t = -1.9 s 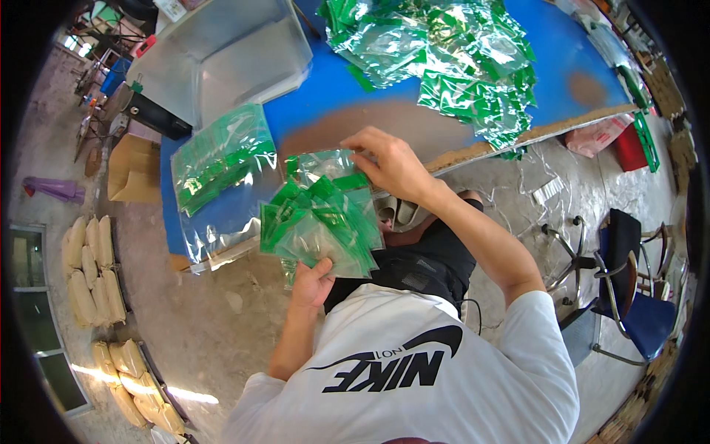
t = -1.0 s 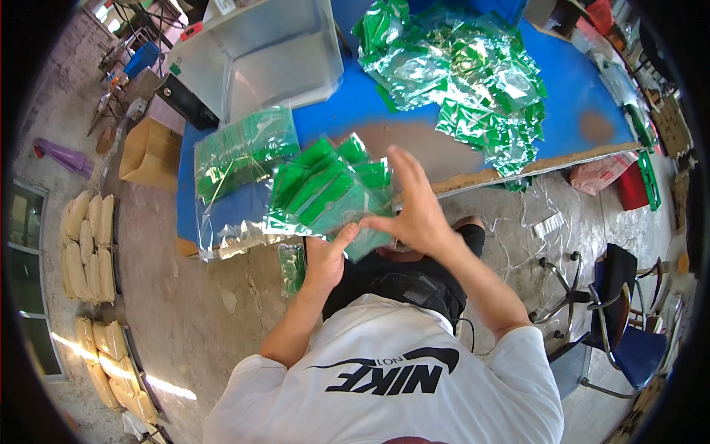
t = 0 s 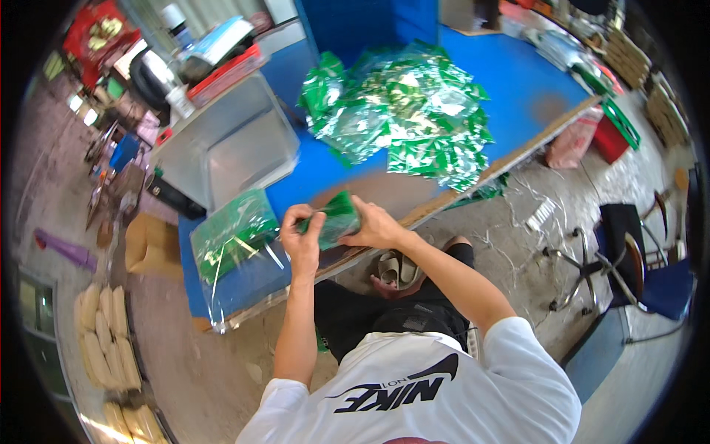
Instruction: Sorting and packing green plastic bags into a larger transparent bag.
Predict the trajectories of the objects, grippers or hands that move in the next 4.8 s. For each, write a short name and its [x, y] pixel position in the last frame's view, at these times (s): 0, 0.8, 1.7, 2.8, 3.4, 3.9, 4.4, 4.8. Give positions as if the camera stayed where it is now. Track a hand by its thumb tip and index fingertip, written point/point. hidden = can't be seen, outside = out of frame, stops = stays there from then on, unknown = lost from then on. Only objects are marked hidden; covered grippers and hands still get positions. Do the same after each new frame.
stack of green plastic bags: [333, 220] [336, 253] [320, 267] [336, 270] [325, 275] [323, 271] [330, 273] [315, 283]
small green and clear bag: hidden hidden hidden hidden [374, 189] [389, 187] [381, 191] [325, 230]
left hand: [320, 213]/[311, 216] [338, 266]/[337, 248] [314, 289]/[335, 260] [335, 301]/[337, 281] [321, 305]/[325, 282] [322, 307]/[324, 281] [323, 314]/[327, 289] [310, 308]/[330, 276]
right hand: [343, 241]/[347, 204] [374, 142]/[402, 133] [365, 227]/[362, 217] [373, 190]/[377, 182] [379, 188]/[389, 159] [369, 213]/[380, 188] [361, 230]/[372, 202] [357, 243]/[359, 243]

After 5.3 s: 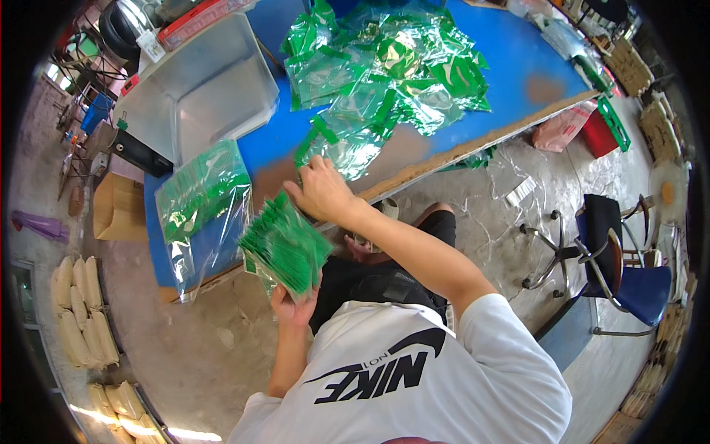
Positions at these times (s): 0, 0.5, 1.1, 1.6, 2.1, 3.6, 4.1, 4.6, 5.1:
stack of green plastic bags: [285, 246] [292, 243] [300, 240] [303, 254] [290, 195] [297, 174] [280, 194] [301, 224] [308, 237]
few green and clear bags: [338, 147] [319, 171] [315, 175] [301, 198] hidden hidden hidden hidden hidden
left hand: [275, 288]/[286, 259] [285, 285]/[296, 258] [298, 272]/[302, 245] [286, 296]/[298, 268] [298, 229]/[286, 198] [316, 203]/[293, 168] [292, 228]/[285, 192] [266, 233]/[267, 188] [283, 252]/[251, 220]
right hand: [287, 187]/[305, 173] [339, 224]/[329, 193] [342, 210]/[343, 190] [345, 218]/[324, 202] [344, 135]/[345, 131] [314, 206]/[309, 156] [315, 192]/[321, 184] [342, 221]/[312, 214] [321, 255]/[320, 180]

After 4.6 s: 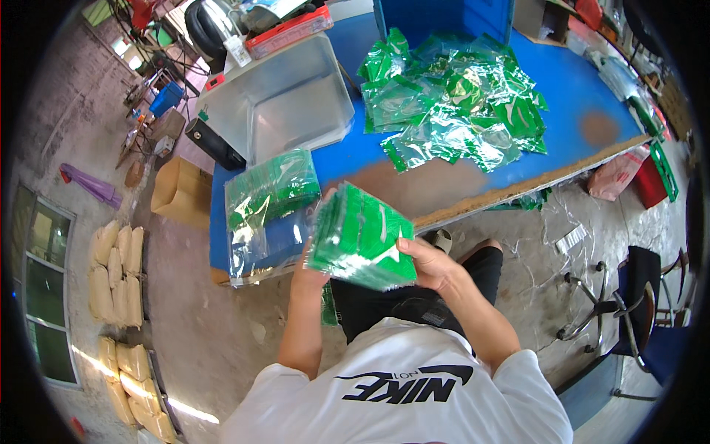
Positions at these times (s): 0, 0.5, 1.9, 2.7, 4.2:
stack of green plastic bags: [361, 236] [364, 249] [344, 203] [324, 194] hidden
large transparent packing bag: [272, 208] [272, 208] [283, 199] [310, 207] [361, 201]
left hand: [327, 238]/[334, 198] [339, 259]/[313, 226] [317, 199]/[313, 200] [270, 181]/[284, 175] [296, 184]/[319, 175]
right hand: [398, 239]/[371, 230] [373, 268]/[383, 199] [337, 199]/[346, 186] [317, 176]/[330, 178] [370, 191]/[392, 172]

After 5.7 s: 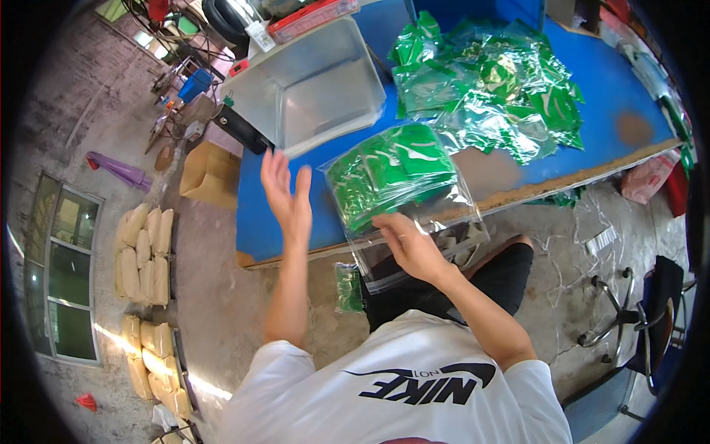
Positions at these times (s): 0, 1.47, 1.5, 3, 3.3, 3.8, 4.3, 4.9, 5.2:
large transparent packing bag: [396, 189] [378, 194] [379, 195] [400, 182] [388, 191] [378, 174] [371, 171] [364, 161] [358, 198]
left hand: [313, 170]/[265, 153] [346, 295]/[338, 290] [346, 295]/[337, 291] [402, 189]/[400, 146] [321, 241]/[327, 234] [311, 210]/[311, 205] [273, 160]/[281, 159] [265, 144]/[276, 147] [269, 209]/[279, 217]
right hand: [385, 230]/[380, 219] [356, 291]/[356, 284] [356, 294]/[357, 286] [502, 206]/[501, 198] [472, 216]/[463, 207] [460, 164]/[461, 158] [442, 98]/[442, 104] [429, 87]/[425, 96] [430, 171]/[436, 190]

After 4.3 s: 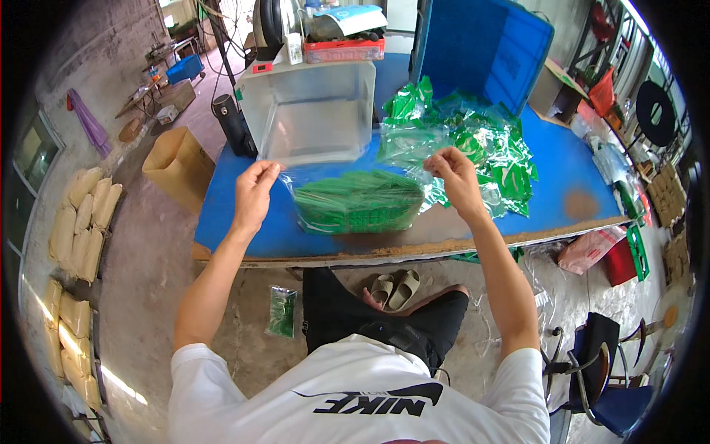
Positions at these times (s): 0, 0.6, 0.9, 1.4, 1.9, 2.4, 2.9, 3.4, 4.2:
large transparent packing bag: [357, 200] [349, 191] [338, 220] [339, 234] [339, 243] [332, 273] [272, 353] hidden hidden
left hand: [274, 163]/[279, 165] [267, 147]/[275, 154] [253, 208]/[258, 219] [257, 221]/[253, 229] [311, 233]/[277, 208] [267, 285]/[278, 274] [245, 355]/[262, 348] [246, 336]/[260, 347] [284, 320]/[290, 322]
right hand: [431, 156]/[429, 161] [422, 145]/[415, 151] [404, 213]/[405, 230] [411, 232]/[416, 239] [369, 219]/[401, 194] [364, 235]/[368, 236] [317, 331]/[332, 325] [329, 330]/[339, 326] [383, 281]/[388, 274]

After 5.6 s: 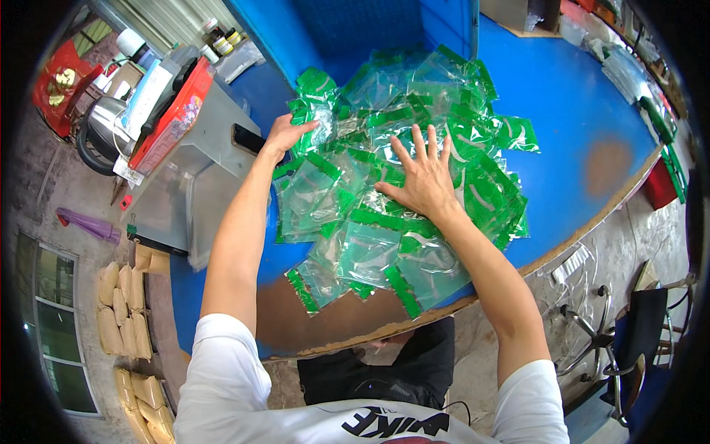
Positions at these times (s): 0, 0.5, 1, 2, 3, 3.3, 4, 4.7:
loose pile of green plastic bags: [402, 183] [400, 183] [397, 184] [389, 178] [374, 187] [360, 213] [385, 169] [336, 231]
handful of green plastic bags: [314, 111] [294, 111] [379, 217] hidden hidden hidden hidden hidden
left hand: [318, 124]/[311, 120] [287, 104]/[288, 99] [403, 228]/[357, 182] [246, 99]/[242, 103] [354, 277]/[302, 252] [325, 316]/[285, 290] [303, 317]/[284, 302] [311, 354]/[328, 350]
right hand: [379, 184]/[396, 136] [378, 186]/[394, 139] [407, 134]/[424, 106] [464, 177]/[489, 165] [393, 245]/[357, 229] [350, 280]/[362, 245] [350, 211]/[374, 174] [327, 369]/[319, 341]

